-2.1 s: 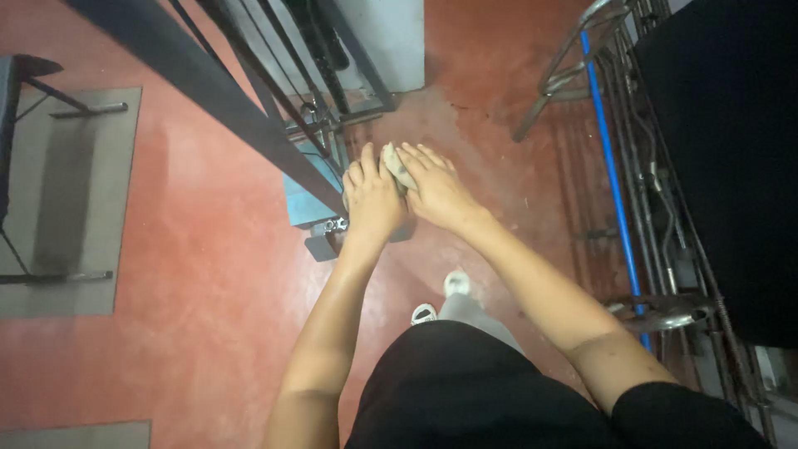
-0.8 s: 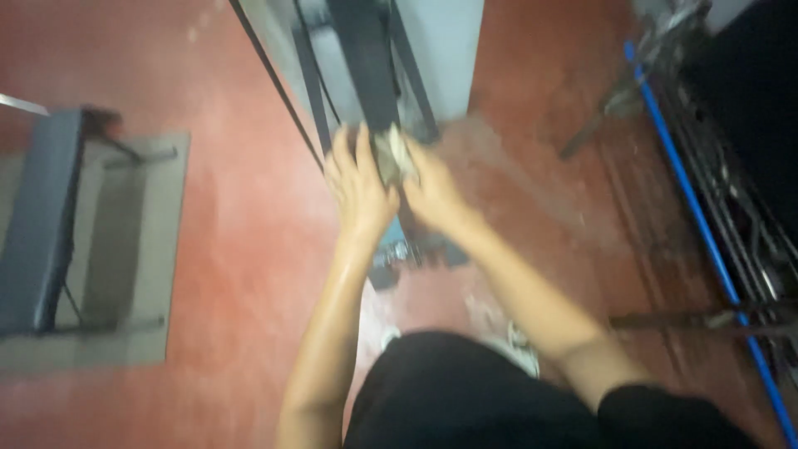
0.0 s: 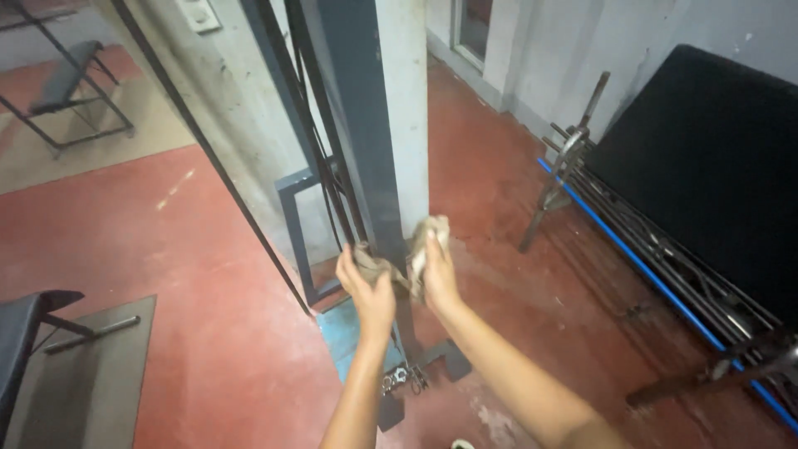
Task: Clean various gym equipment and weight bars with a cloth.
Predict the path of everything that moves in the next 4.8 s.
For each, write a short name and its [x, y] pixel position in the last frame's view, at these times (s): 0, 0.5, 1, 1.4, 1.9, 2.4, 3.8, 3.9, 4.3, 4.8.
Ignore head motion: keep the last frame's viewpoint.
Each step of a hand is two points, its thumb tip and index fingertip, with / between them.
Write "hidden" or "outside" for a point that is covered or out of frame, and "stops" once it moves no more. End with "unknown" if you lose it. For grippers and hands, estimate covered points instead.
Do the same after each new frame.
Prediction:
beige spotted cloth: [425, 249] [428, 262] [423, 177] [398, 149] [407, 174] [408, 206] [400, 158] [396, 133] [406, 153] [404, 71]
dark brown cloth: [373, 266] [387, 231] [400, 223] [403, 245] [391, 209] [387, 192] [399, 203] [400, 204] [399, 148] [401, 171]
left hand: [384, 268]/[344, 245] [400, 234]/[401, 209] [407, 231]/[410, 205] [398, 238]/[410, 217] [391, 205]/[415, 188] [389, 181]/[414, 185] [417, 166]/[433, 158] [408, 151]/[433, 147] [396, 76]/[434, 102] [401, 76]/[437, 108]
right hand: [432, 234]/[426, 227] [449, 248]/[425, 237] [440, 188]/[458, 154] [402, 155]/[443, 117] [412, 173]/[459, 150] [409, 211]/[446, 187] [402, 162]/[447, 139] [402, 133]/[454, 103] [400, 160]/[441, 131] [402, 84]/[451, 36]

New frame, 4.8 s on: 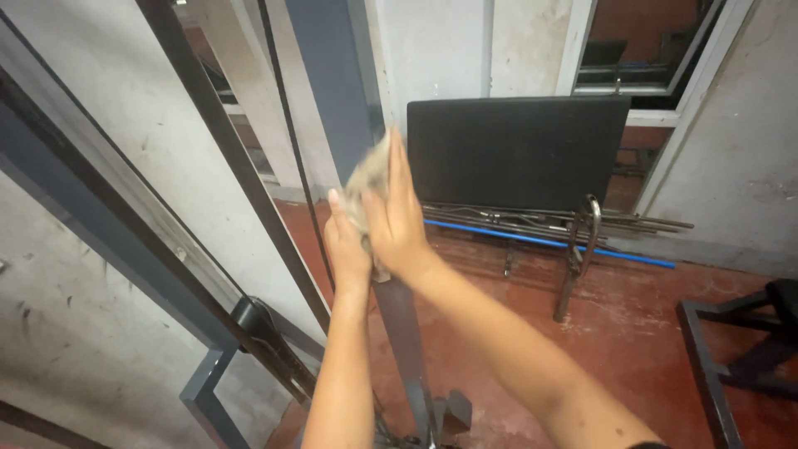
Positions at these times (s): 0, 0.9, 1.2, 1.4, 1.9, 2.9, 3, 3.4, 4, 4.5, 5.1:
beige spotted cloth: [368, 181] [370, 198] [351, 152] [346, 135] [374, 219] [402, 280] [422, 309] [431, 318] [432, 351] [429, 353] [441, 371]
dark brown cloth: [378, 268] [365, 248] [365, 242] [363, 238] [379, 285] [386, 316] [386, 319] [417, 344] [422, 367] [416, 364] [432, 378]
left hand: [332, 194]/[364, 203] [329, 177]/[363, 187] [330, 189]/[362, 192] [329, 188]/[362, 197] [346, 226]/[379, 228] [369, 308]/[379, 289] [378, 327]/[388, 307] [388, 312]/[408, 306] [387, 336]/[404, 332] [389, 349]/[402, 337] [413, 367]/[420, 356]
right hand: [372, 190]/[395, 136] [374, 208]/[395, 160] [358, 149]/[383, 96] [353, 136]/[382, 82] [377, 221]/[400, 173] [411, 288]/[420, 254] [421, 326]/[421, 303] [442, 315]/[421, 314] [429, 321]/[409, 328] [422, 335]/[405, 331] [429, 350]/[420, 350]

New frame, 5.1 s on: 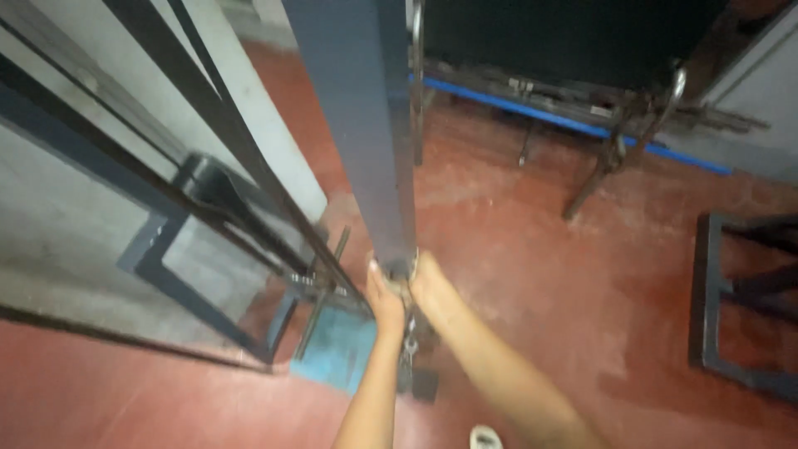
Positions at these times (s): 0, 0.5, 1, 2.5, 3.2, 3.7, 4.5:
beige spotted cloth: [413, 272] [408, 283] [411, 288] [407, 307] [411, 284] [407, 220] [376, 194]
dark brown cloth: [393, 282] [391, 297] [397, 301] [394, 315] [397, 299] [375, 248] [364, 253]
left hand: [372, 268]/[385, 256] [371, 278]/[386, 270] [381, 285]/[396, 279] [376, 298]/[386, 291] [378, 280]/[394, 277] [355, 238]/[375, 227] [340, 233]/[356, 230]
right hand: [405, 248]/[394, 246] [400, 264]/[385, 262] [410, 275]/[396, 269] [403, 279]/[387, 280] [419, 266]/[403, 264] [407, 222]/[400, 205] [363, 209]/[367, 184]

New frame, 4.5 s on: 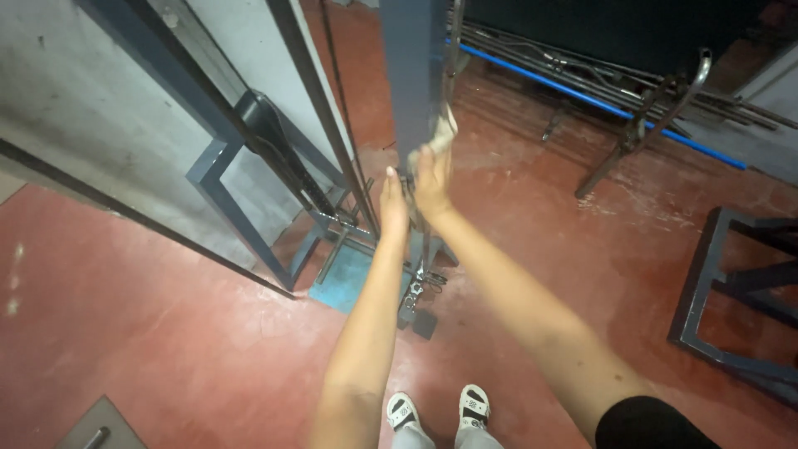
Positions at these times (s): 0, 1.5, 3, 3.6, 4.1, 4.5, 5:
beige spotted cloth: [438, 135] [469, 188] outside outside outside outside outside
dark brown cloth: [407, 193] [435, 185] outside [338, 51] [339, 64] [336, 66] outside
left hand: [389, 170]/[399, 171] [444, 187]/[434, 163] outside [340, 43]/[345, 2] [350, 59]/[336, 16] [347, 62]/[335, 18] outside
right hand: [423, 148]/[430, 123] [473, 186]/[475, 169] outside outside outside outside outside

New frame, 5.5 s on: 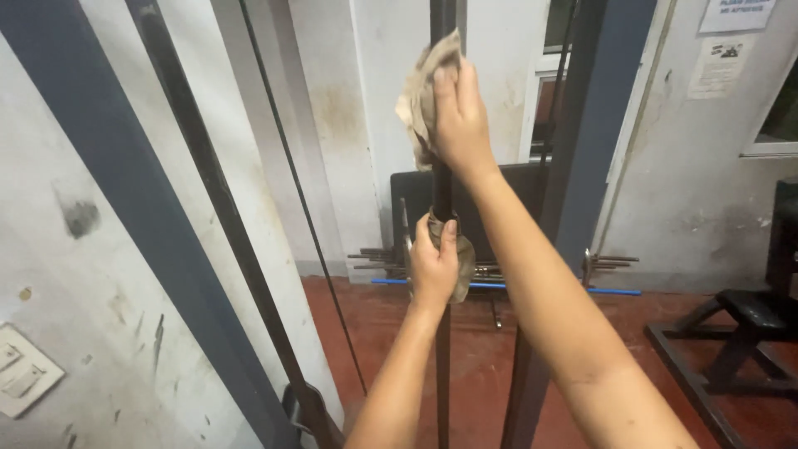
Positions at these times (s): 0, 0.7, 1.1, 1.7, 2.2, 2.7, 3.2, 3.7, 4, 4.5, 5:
beige spotted cloth: [424, 100] [421, 230] [434, 342] [443, 364] [451, 392] [445, 425] [445, 442] [457, 434] [461, 417] [473, 431] [435, 397]
dark brown cloth: [456, 259] [446, 310] [440, 375] hidden hidden hidden hidden [448, 448] [445, 425] [417, 425] [388, 410]
left hand: [451, 222]/[436, 210] [435, 266]/[430, 253] [442, 358]/[439, 342] [428, 378]/[442, 366] [445, 406]/[448, 393] [438, 438]/[440, 427] outside [434, 421]/[449, 419] [426, 399]/[444, 393] [378, 406]/[404, 386] [364, 401]/[371, 369]
right hand: [444, 71]/[438, 60] [434, 226]/[436, 208] [446, 346]/[449, 324] [440, 374]/[451, 349] [448, 400]/[464, 381] [445, 434]/[452, 416] [441, 442]/[449, 430] [460, 437]/[456, 433] [472, 415]/[461, 414] [504, 419]/[476, 403] [461, 404]/[438, 384]

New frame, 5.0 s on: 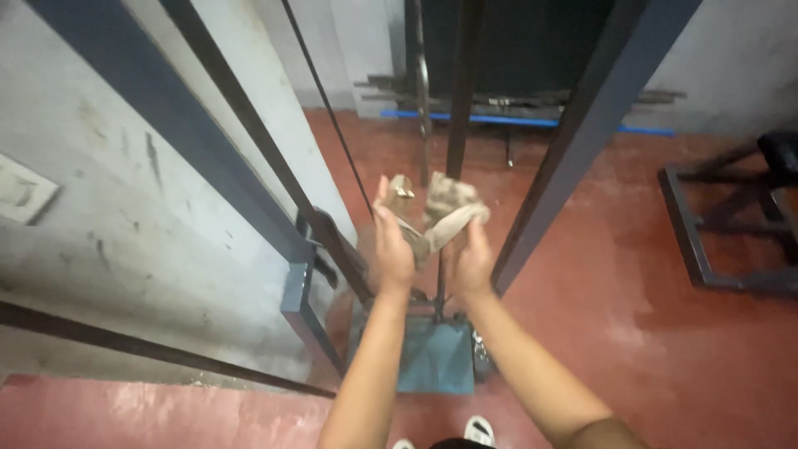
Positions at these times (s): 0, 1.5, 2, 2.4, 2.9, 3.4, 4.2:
beige spotted cloth: [451, 210] [309, 205] [299, 181] [252, 179] [218, 208] [196, 196] [217, 152]
dark brown cloth: [403, 218] [213, 192] [146, 158] [160, 151] [147, 204] [180, 184] [220, 193]
left hand: [379, 208]/[384, 179] [161, 198]/[181, 162] [165, 166]/[119, 126] [115, 164]/[145, 129] [103, 202]/[151, 164] [196, 197]/[200, 170] [238, 197]/[232, 172]
right hand: [478, 217]/[455, 198] [350, 188]/[327, 170] [326, 187]/[313, 160] [304, 162]/[269, 139] [275, 178]/[223, 164] [191, 240]/[216, 187] [214, 180]/[218, 139]

